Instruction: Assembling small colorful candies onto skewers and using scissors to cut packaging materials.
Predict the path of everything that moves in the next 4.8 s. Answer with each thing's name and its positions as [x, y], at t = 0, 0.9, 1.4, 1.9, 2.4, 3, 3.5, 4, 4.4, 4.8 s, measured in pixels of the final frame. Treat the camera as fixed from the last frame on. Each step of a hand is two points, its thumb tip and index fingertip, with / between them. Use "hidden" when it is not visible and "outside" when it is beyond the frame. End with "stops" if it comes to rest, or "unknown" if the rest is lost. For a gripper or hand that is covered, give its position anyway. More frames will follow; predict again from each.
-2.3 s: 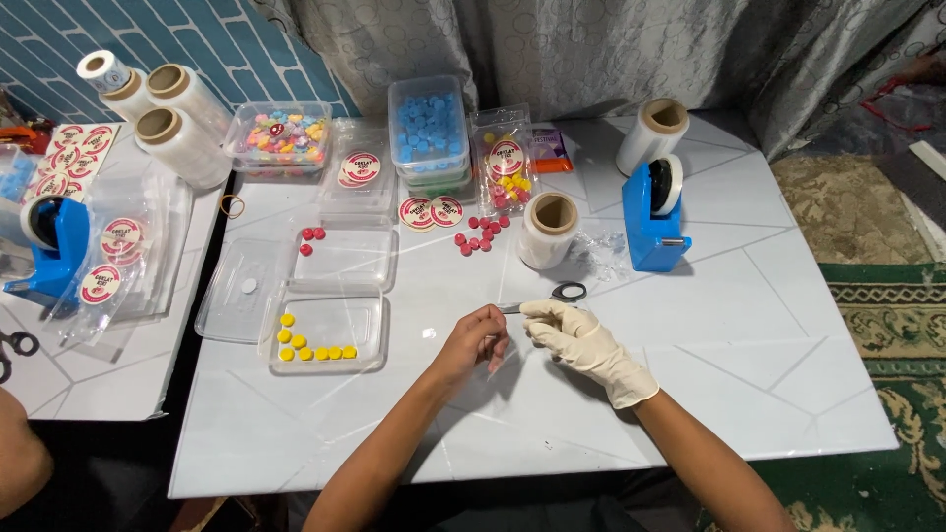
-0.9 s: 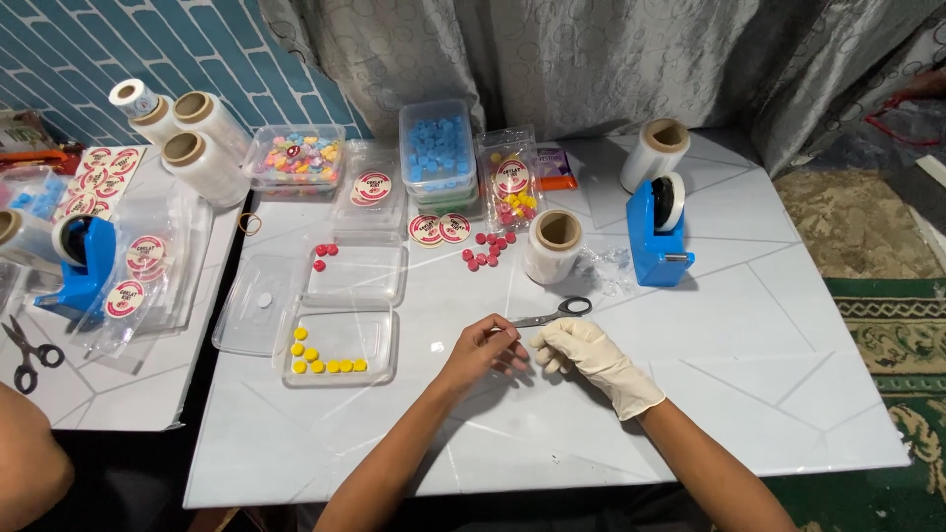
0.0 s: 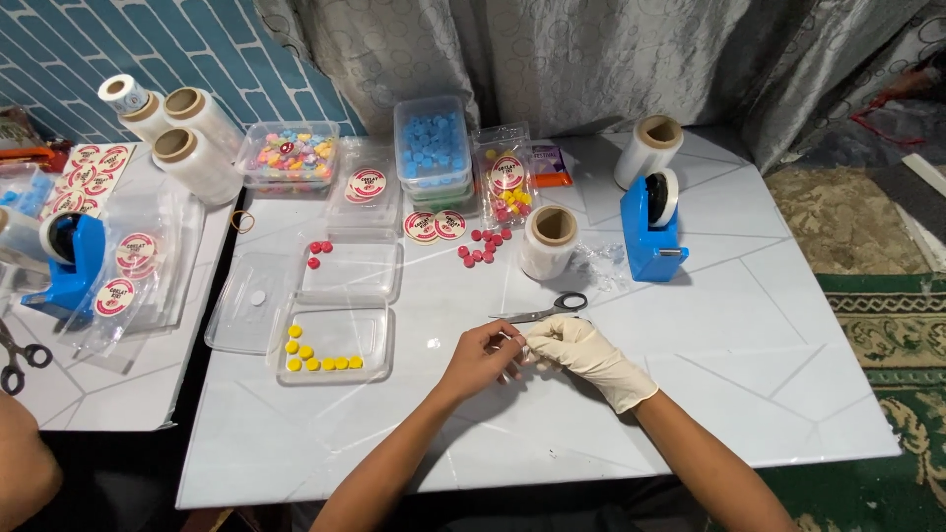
small round red candy: [313, 263] [313, 263] [313, 263] [313, 263] [313, 263] [313, 263] [313, 261] [313, 260] [398, 264] [516, 331]
left hand: [520, 341]/[522, 343] [516, 342]/[518, 345] [514, 331]/[512, 342] [510, 335]/[517, 341] [512, 339]/[513, 343] [493, 314]/[494, 324] [334, 263]/[330, 255] [308, 261]/[307, 257] [407, 272]/[394, 260] [522, 342]/[513, 326]
right hand: [535, 338]/[528, 341] [536, 343]/[533, 355] [545, 327]/[540, 339] [560, 319]/[525, 322] [538, 331]/[520, 339] [556, 313]/[537, 331] [557, 308]/[538, 327] [556, 308]/[541, 329] [561, 303]/[536, 317] [562, 303]/[541, 312]

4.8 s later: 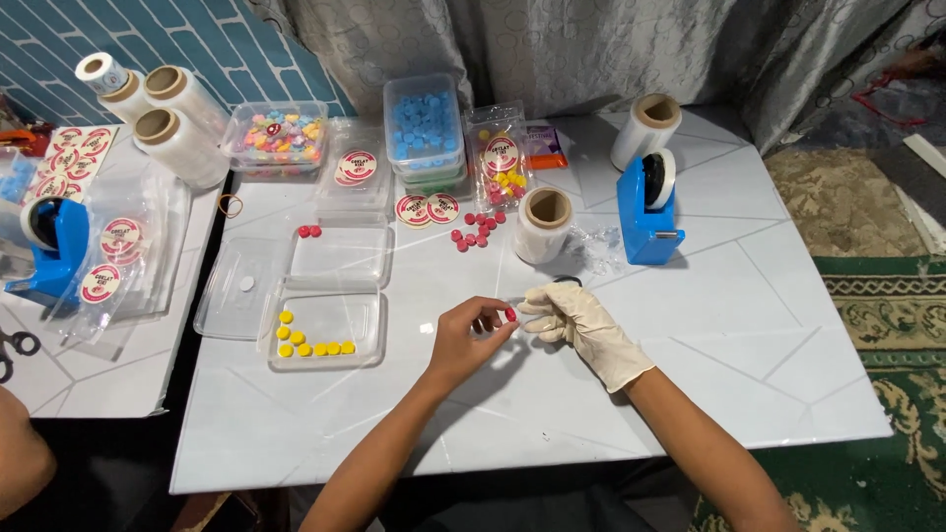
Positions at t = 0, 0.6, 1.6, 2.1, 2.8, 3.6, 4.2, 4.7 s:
small round red candy: [510, 315] [517, 321] [520, 330] [524, 320] [529, 305] [521, 320] [520, 315] [524, 310]
left hand: [516, 327]/[507, 310] [522, 330]/[512, 314] [511, 318]/[517, 314] [517, 326]/[520, 316] [529, 331]/[500, 286] [510, 323]/[513, 316] [515, 323]/[509, 310] [524, 335]/[523, 325]
right hand: [557, 286]/[536, 296] [540, 299]/[520, 308] [526, 324]/[516, 307] [527, 318]/[525, 297] [539, 300]/[539, 283] [531, 308]/[522, 292] stops

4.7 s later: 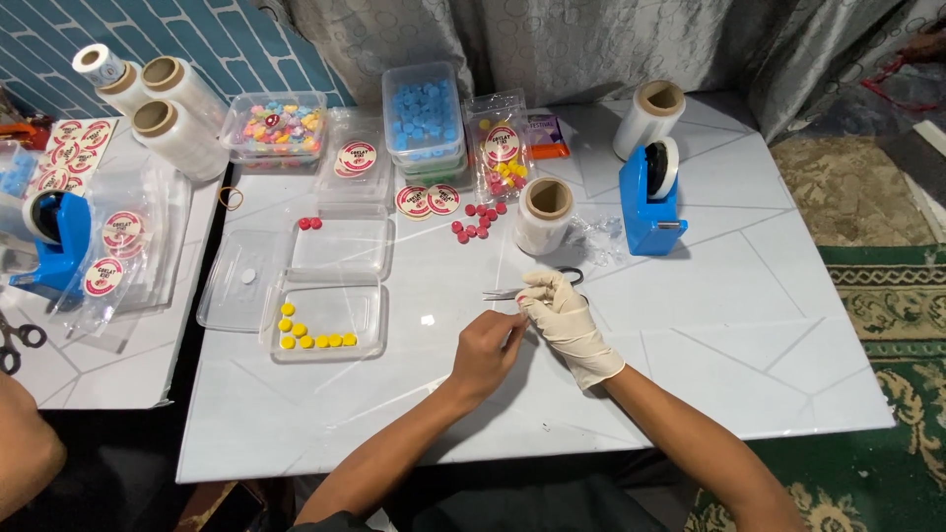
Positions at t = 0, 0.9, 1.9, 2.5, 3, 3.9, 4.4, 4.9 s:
small piece of clear plastic film: [523, 309] [511, 308] [514, 315] [513, 311] [519, 308] [517, 302] [517, 303] [510, 295]
left hand: [523, 326]/[522, 317] [501, 311]/[507, 305] [510, 319]/[500, 291] [508, 316]/[503, 300] [517, 319]/[515, 312] [515, 312]/[517, 298] [519, 317]/[520, 309] [506, 307]/[508, 298]
right hand: [526, 299]/[527, 279] [535, 294]/[524, 287] [527, 310]/[522, 290] [524, 310]/[518, 288] [526, 306]/[526, 280] [527, 301]/[528, 279] [527, 300]/[529, 282] [519, 314]/[513, 295]

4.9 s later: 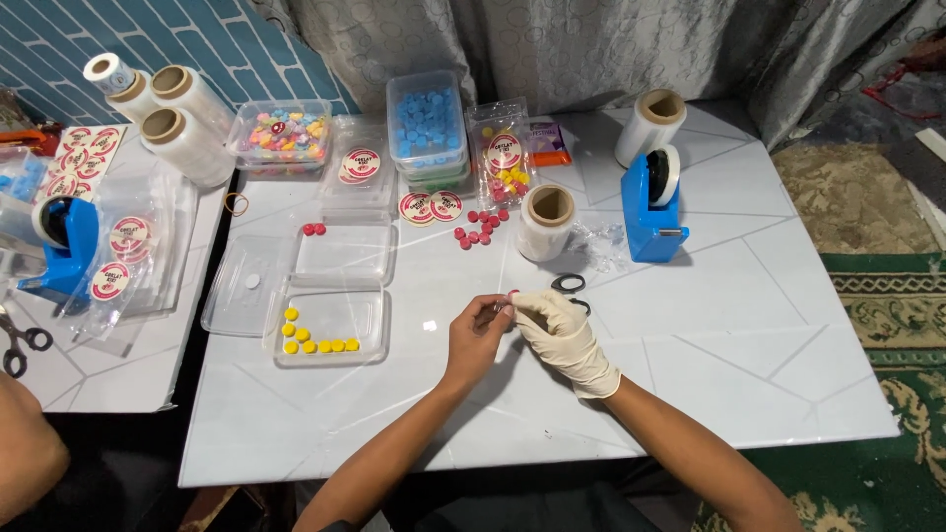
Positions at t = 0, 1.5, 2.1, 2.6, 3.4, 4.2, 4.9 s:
small round red candy: [511, 296] [521, 303] [513, 320] stops
small piece of clear plastic film: [511, 300] [517, 303] [511, 319] stops
left hand: [508, 312]/[509, 303] [507, 319]/[510, 300] [503, 319]/[505, 333] [514, 326]/[512, 326] [513, 324]/[512, 326] [509, 322]/[510, 330] [511, 332]/[512, 328]
right hand: [520, 319]/[514, 300] [520, 309]/[514, 301] [517, 330]/[510, 312] [522, 320]/[513, 315] stops

